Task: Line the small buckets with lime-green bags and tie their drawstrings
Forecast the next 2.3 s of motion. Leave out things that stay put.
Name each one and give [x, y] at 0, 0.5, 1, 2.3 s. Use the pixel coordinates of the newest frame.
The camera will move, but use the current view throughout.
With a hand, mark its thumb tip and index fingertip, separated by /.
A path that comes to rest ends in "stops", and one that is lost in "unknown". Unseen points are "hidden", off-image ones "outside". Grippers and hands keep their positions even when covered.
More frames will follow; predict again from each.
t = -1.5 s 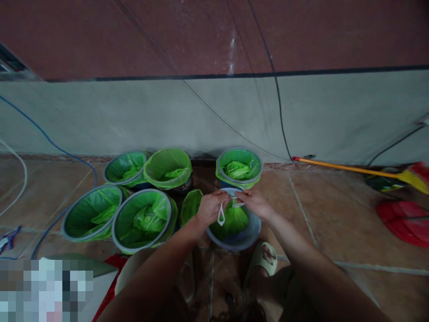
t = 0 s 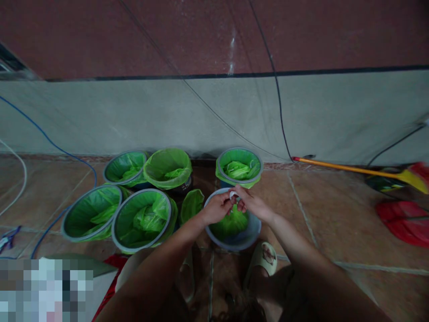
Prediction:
left hand: [238, 201]/[236, 208] [234, 196]/[231, 200] [230, 203]/[230, 201] [230, 203]/[232, 193]
right hand: [235, 185]/[230, 195] [233, 193]/[232, 200] [230, 204]/[233, 207] [229, 204]/[232, 207]

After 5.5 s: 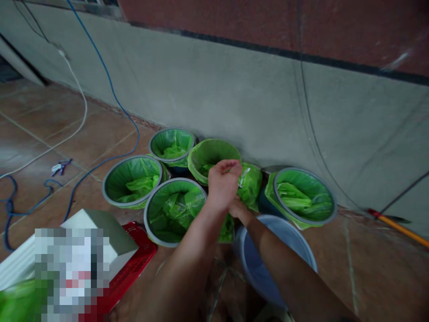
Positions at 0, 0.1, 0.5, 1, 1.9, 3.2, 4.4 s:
lime-green liner bag: hidden hidden hidden [354, 230] [347, 304] [352, 318] [327, 274]
left hand: [243, 164]/[241, 164] [242, 164]/[240, 165] [238, 163]/[239, 163] [300, 228]/[305, 220] [372, 295]/[365, 279] [319, 257]/[342, 237] [261, 212]/[263, 207]

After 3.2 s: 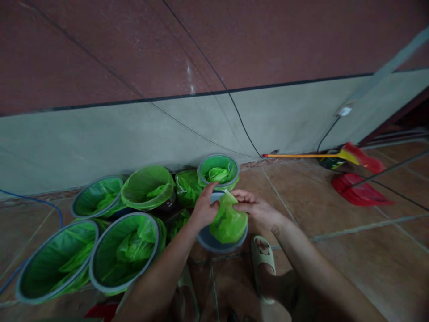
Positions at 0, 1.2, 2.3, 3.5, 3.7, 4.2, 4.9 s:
lime-green liner bag: [228, 220] [231, 209] [236, 234] [223, 235] [221, 236] [223, 236] [220, 229]
left hand: [216, 203]/[219, 184] [182, 201]/[186, 197] [214, 213]/[213, 201] [186, 201]/[188, 201] [191, 199]/[194, 199] [191, 201]/[196, 199] [200, 200]/[200, 203]
right hand: [233, 208]/[228, 200] [277, 199]/[280, 205] [232, 198]/[229, 197] [254, 211]/[252, 207] [238, 212]/[236, 202] [236, 202]/[234, 202] [242, 210]/[242, 197]

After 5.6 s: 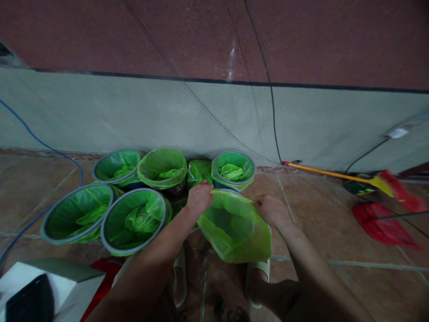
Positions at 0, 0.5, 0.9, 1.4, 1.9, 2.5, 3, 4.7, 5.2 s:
lime-green liner bag: [235, 226] [232, 231] [233, 223] [234, 212] [240, 213] [237, 208] [241, 206] [238, 242] outside
left hand: [209, 194]/[211, 195] [221, 196]/[225, 195] [207, 198]/[210, 195] [193, 195]/[193, 198] [212, 193]/[212, 185] [200, 186]/[202, 186] [194, 198]/[198, 192] [201, 243]/[205, 243] outside/[158, 314]
right hand: [257, 204]/[256, 208] [235, 204]/[231, 195] [265, 192]/[260, 190] [288, 206]/[282, 204] [288, 203]/[281, 200] [286, 200]/[279, 196] [298, 191]/[291, 188] outside/[229, 311] [273, 226]/[272, 225]

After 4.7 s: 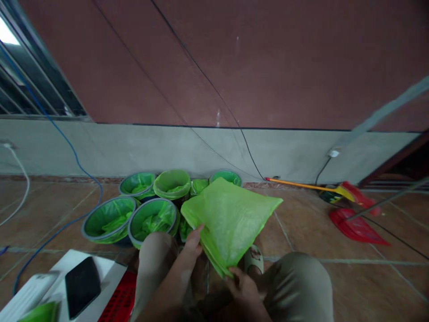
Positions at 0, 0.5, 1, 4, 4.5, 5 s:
lime-green liner bag: [229, 222] [218, 254] [205, 275] [182, 255] [205, 212] [219, 220]
left hand: [205, 221]/[208, 224] [186, 243]/[187, 240] [158, 260]/[160, 257] [149, 240]/[145, 232] [187, 196]/[190, 187] [211, 203]/[218, 197]
right hand: [228, 279]/[227, 273] [240, 195]/[242, 198] unknown

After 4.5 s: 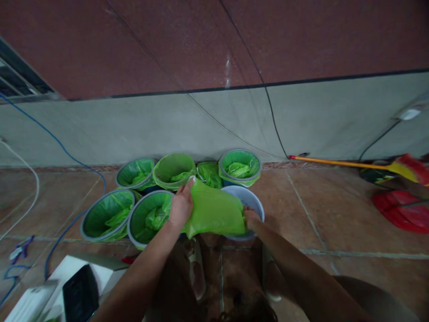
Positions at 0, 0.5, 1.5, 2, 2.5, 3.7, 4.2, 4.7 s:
lime-green liner bag: [213, 211] [232, 216] [243, 214] [243, 214] [240, 210] [243, 214] [237, 211] [242, 213]
left hand: [188, 192]/[192, 178] [222, 195]/[229, 187] [224, 194]/[228, 194] unknown

